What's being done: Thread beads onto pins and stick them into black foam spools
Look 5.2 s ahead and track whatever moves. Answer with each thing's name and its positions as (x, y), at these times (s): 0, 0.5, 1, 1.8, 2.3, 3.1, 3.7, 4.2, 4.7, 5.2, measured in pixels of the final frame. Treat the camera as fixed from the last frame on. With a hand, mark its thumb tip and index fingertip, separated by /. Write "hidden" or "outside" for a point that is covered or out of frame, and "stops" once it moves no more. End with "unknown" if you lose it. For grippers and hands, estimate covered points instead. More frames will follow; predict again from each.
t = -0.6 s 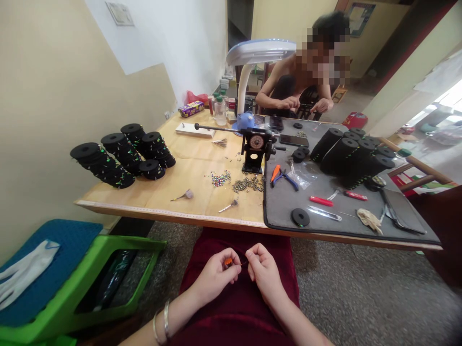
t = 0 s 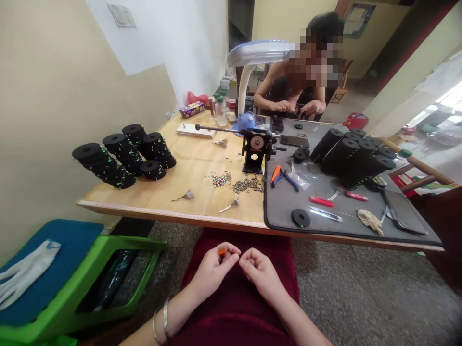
orange bead bundle on wire stem: (222, 252) (210, 242) (223, 251) (222, 247) (215, 210) (216, 199) stops
gray bead bundle on white stem: (233, 204) (233, 204) (233, 204) (233, 204) (233, 204) (239, 216) (238, 255) stops
left hand: (238, 256)/(238, 258) (221, 240)/(223, 243) (242, 256)/(240, 257) (240, 250)/(237, 258) (219, 215)/(222, 211) (238, 221)/(240, 214) (247, 257)/(239, 261) (243, 256)/(238, 261) (245, 256)/(236, 259) (247, 255)/(238, 259)
right hand: (240, 260)/(244, 266) (249, 265)/(252, 268) (245, 257)/(250, 266) (244, 250)/(243, 243) (246, 245)/(251, 253) (259, 243)/(260, 251) (241, 251)/(246, 258) stops

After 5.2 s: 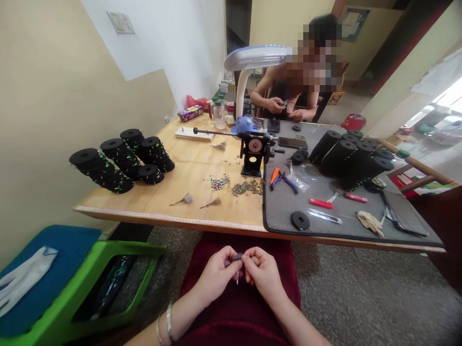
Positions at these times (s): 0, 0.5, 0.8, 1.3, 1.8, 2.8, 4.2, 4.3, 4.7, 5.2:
right hand: (241, 254)/(244, 261) (241, 254)/(246, 262) (242, 254)/(246, 262) (240, 261)/(244, 272) (242, 255)/(245, 262) (243, 254)/(246, 261) (240, 261)/(245, 271) (239, 263)/(244, 273) (240, 262)/(245, 273) (241, 262)/(245, 267)

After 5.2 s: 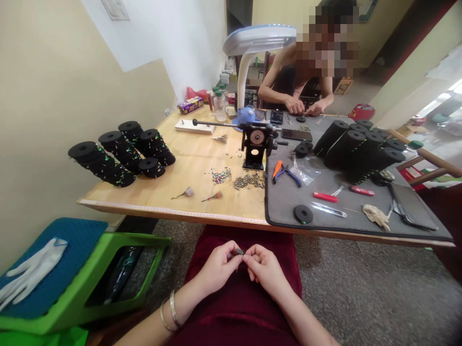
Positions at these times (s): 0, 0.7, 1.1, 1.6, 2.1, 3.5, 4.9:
gray bead bundle on white stem: (238, 253) (239, 253) (237, 253) (234, 251) (232, 252) (224, 240) (226, 242)
left hand: (245, 256)/(240, 261) (249, 262)/(242, 260) (243, 260)/(243, 260) (244, 256)/(243, 258) (245, 256)/(245, 259) (233, 241)/(235, 243) (242, 244)/(240, 249)
right hand: (243, 254)/(247, 260) (250, 247)/(254, 255) (249, 248)/(254, 255) (247, 249)/(252, 255) (248, 248)/(250, 254) (246, 250)/(244, 257) (242, 254)/(241, 261)

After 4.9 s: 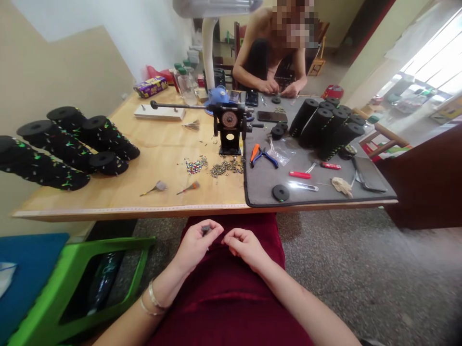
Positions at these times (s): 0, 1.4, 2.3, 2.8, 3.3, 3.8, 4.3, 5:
orange bead bundle on wire stem: (193, 186) (193, 186) (183, 181) (206, 228) (198, 214) (185, 181) stops
gray bead bundle on white stem: (206, 230) (211, 188) (217, 197) stops
left hand: (223, 229)/(222, 234) (212, 196)/(213, 185) (186, 185)/(189, 180) (211, 230)/(210, 229) (199, 218)/(199, 216) (183, 181)/(190, 176) (216, 181)/(218, 185) (231, 230)/(226, 230)
right hand: (224, 239)/(224, 245) (242, 219)/(244, 225) (246, 216)/(248, 223) (247, 215)/(249, 220) (258, 209)/(261, 213) (260, 214)/(262, 218) (258, 219)/(259, 225) (243, 232)/(246, 238)

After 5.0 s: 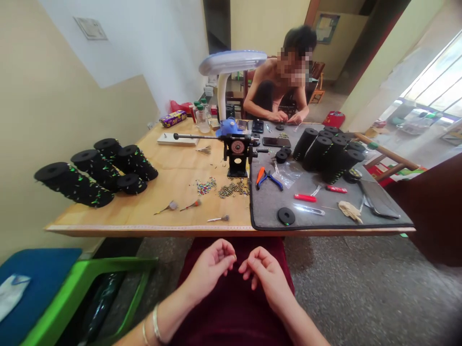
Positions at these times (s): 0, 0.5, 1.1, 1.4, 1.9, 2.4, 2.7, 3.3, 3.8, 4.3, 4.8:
gray bead bundle on white stem: (223, 218) (223, 218) (223, 218) (223, 218) (223, 218) (223, 218) (223, 218) (223, 218) (223, 218) (224, 217) (227, 252)
left hand: (236, 253)/(231, 253) (234, 264)/(228, 261) (233, 264)/(227, 259) (232, 264)/(227, 260) (229, 268)/(231, 262) (230, 261)/(227, 268) (224, 251)/(217, 260) (205, 249)/(199, 261) (228, 262)/(227, 274) (223, 225)/(228, 218) (229, 254)/(225, 257)
right hand: (247, 256)/(250, 263) (230, 266)/(236, 275) (230, 264)/(236, 272) (229, 263)/(235, 271) (230, 262)/(236, 270) (231, 271)/(231, 277) (234, 271)/(230, 274) (258, 253)/(252, 254) (234, 270)/(227, 254) (241, 250)/(245, 259) (236, 254)/(240, 263)

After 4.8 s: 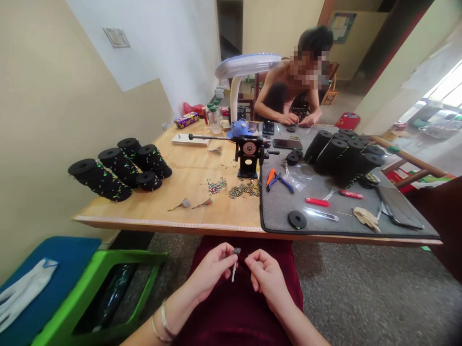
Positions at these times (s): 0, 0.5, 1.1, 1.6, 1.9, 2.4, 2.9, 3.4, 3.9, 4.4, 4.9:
gray bead bundle on white stem: (237, 253) (238, 261) (239, 260) (235, 260) (234, 259) (232, 259) (232, 259) (233, 261) (236, 264) (237, 265) (232, 264)
left hand: (240, 255)/(235, 258) (242, 263)/(235, 267) (243, 262)/(235, 266) (244, 261)/(239, 265) (244, 262)/(239, 265) (241, 260)/(237, 264) (241, 261)/(238, 265) (238, 266)/(238, 268) (241, 267)/(241, 271) stops
right hand: (247, 256)/(250, 265) (241, 257)/(246, 268) (242, 255)/(247, 264) (241, 257)/(245, 264) (241, 257)/(245, 264) (238, 266)/(242, 275) (237, 268)/(241, 278) (238, 264)/(243, 272) (243, 261)/(243, 268) (246, 255)/(247, 263) (244, 256)/(246, 264)

